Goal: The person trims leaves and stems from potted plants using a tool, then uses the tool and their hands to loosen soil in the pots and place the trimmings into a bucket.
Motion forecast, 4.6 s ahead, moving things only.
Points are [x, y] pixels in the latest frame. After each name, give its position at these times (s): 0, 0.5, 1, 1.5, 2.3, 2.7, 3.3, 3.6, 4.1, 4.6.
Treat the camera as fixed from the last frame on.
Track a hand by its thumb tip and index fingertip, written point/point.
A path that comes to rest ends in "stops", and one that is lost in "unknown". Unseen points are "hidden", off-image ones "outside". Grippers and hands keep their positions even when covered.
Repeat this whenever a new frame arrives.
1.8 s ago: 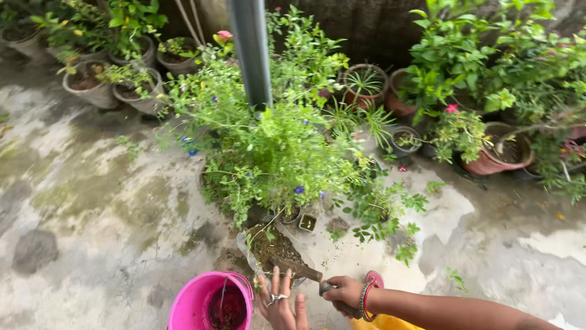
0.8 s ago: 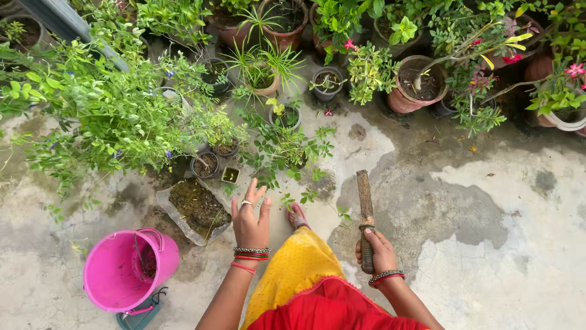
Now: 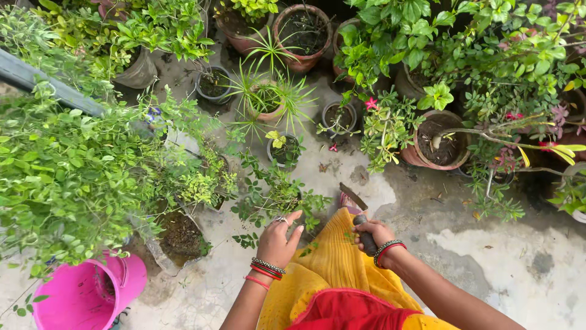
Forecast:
hand weeding tool with a rusty blade and dark handle: [362, 213] [328, 159] [308, 165] [304, 165] [305, 163] [303, 157] [293, 168] [302, 164] [304, 163] [294, 162]
left hand: [300, 226]/[299, 211] [283, 172]/[280, 169] [272, 156]/[272, 154] [282, 160]/[277, 155] [270, 147]/[271, 151] [269, 142]/[272, 148] [270, 145]/[271, 152] [270, 146]/[271, 150] [273, 147]/[272, 149] [273, 149]/[273, 151]
right hand: [359, 225]/[357, 224] [321, 165]/[325, 169] [312, 171]/[312, 165] [308, 170]/[307, 162] [309, 171]/[309, 164] [307, 164]/[312, 161] [292, 178]/[293, 176] [311, 168]/[305, 162] [307, 165]/[307, 169] [291, 165]/[296, 165]

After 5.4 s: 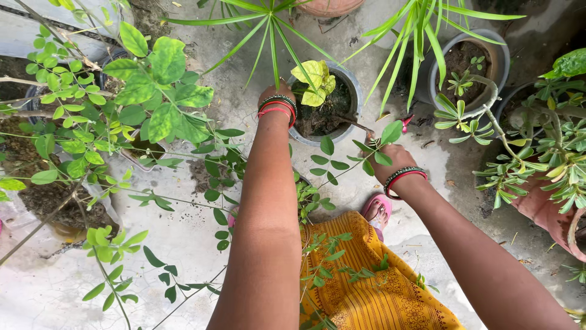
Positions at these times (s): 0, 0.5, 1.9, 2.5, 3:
hand weeding tool with a rusty blade and dark handle: [368, 131] [354, 131] [414, 153] outside hidden
left hand: [285, 84]/[282, 87] [282, 81]/[283, 91] [317, 141]/[326, 150] outside unknown
right hand: [364, 153]/[374, 156] [357, 151]/[360, 147] [411, 186]/[404, 183] outside unknown

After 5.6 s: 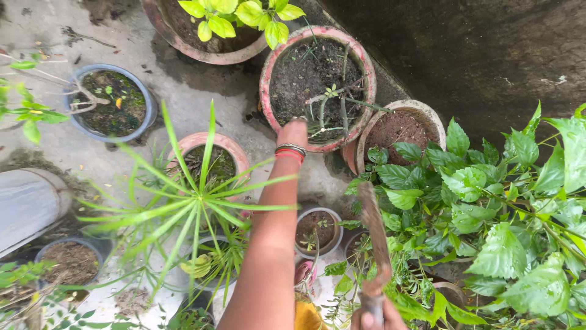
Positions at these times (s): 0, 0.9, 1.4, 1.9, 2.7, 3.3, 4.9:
hand weeding tool with a rusty blade and dark handle: hidden [304, 156] [305, 154] [327, 159] [319, 170] [302, 160] [304, 157]
small bunch of thin green weeds and trimmings: hidden hidden [251, 157] [254, 143] [258, 121] [305, 85] hidden
left hand: [301, 128]/[302, 129] [275, 165]/[264, 172] [264, 151]/[274, 150] [262, 153]/[257, 171] [278, 122]/[283, 120] [300, 69]/[300, 69] [277, 214]/[286, 221]

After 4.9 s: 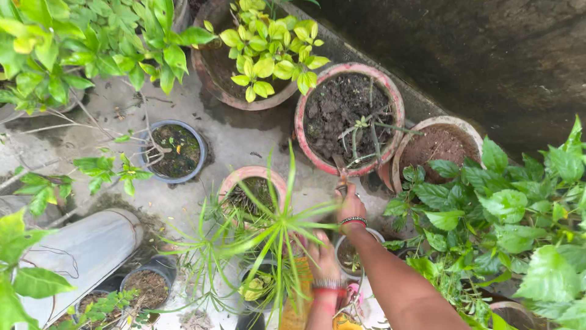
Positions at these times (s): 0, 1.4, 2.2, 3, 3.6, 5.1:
hand weeding tool with a rusty blade and dark handle: [343, 176] [353, 170] [313, 147] [310, 147] [316, 155] [239, 93]
small bunch of thin green weeds and trimmings: hidden [343, 266] [334, 267] [329, 273] [335, 269] hidden
left hand: [321, 233]/[331, 239] [338, 267]/[340, 277] [333, 267]/[339, 277] [344, 273]/[351, 268] [346, 267]/[350, 274] [224, 88]/[216, 94]
right hand: [338, 192]/[350, 187] [344, 184]/[356, 180] [305, 150]/[306, 154] [296, 146]/[296, 147] [312, 171]/[317, 164] [234, 111]/[251, 101]

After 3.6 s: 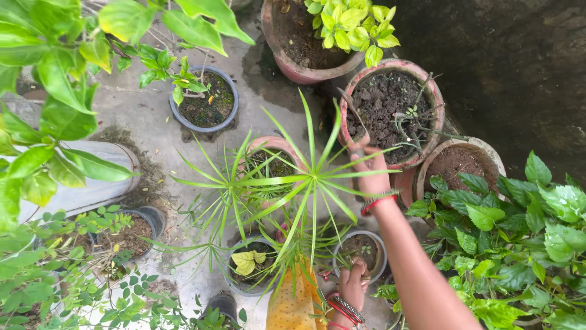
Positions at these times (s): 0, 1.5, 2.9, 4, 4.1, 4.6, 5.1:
hand weeding tool with a rusty blade and dark handle: [363, 139] [294, 66] hidden hidden hidden [313, 67] [313, 67]
small bunch of thin green weeds and trimmings: [348, 262] hidden hidden hidden hidden [310, 97] [315, 157]
long green grass weed: hidden outside outside outside outside [479, 107] [345, 158]
left hand: [360, 262]/[363, 270] [273, 57]/[262, 61] [264, 65]/[258, 67] [259, 59]/[254, 64] [258, 58]/[254, 63] [320, 109]/[313, 120] outside
right hand: [354, 155]/[358, 151] [283, 79]/[300, 75] outside outside outside [487, 98]/[485, 94] [366, 152]/[368, 150]

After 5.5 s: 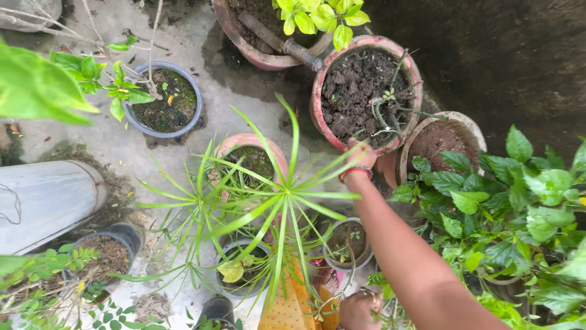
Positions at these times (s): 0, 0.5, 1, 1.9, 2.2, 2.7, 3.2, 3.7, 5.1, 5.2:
hand weeding tool with a rusty blade and dark handle: [282, 44] [282, 44] [281, 49] [279, 58] [283, 50] [291, 34] hidden hidden [193, 120] [194, 106]
small bunch of thin green weeds and trimmings: [344, 291] [333, 248] [336, 245] [348, 244] [347, 248] [342, 242] [341, 238] hidden [179, 125] [180, 120]
left hand: [378, 305]/[376, 306] [331, 247]/[337, 250] [341, 243]/[350, 243] [358, 243]/[358, 242] [358, 244]/[359, 244] [353, 236]/[359, 242] [351, 235]/[355, 235] [320, 247]/[326, 249] [193, 123]/[191, 128] [193, 121]/[191, 125]
right hand: [353, 140]/[353, 141] [327, 232]/[331, 226] [366, 213]/[358, 206] [293, 47]/[295, 40] [299, 42]/[307, 29] [298, 25]/[303, 17] [306, 55]/[311, 45] [309, 74]/[307, 77] [209, 117]/[222, 115] [209, 109]/[224, 106]

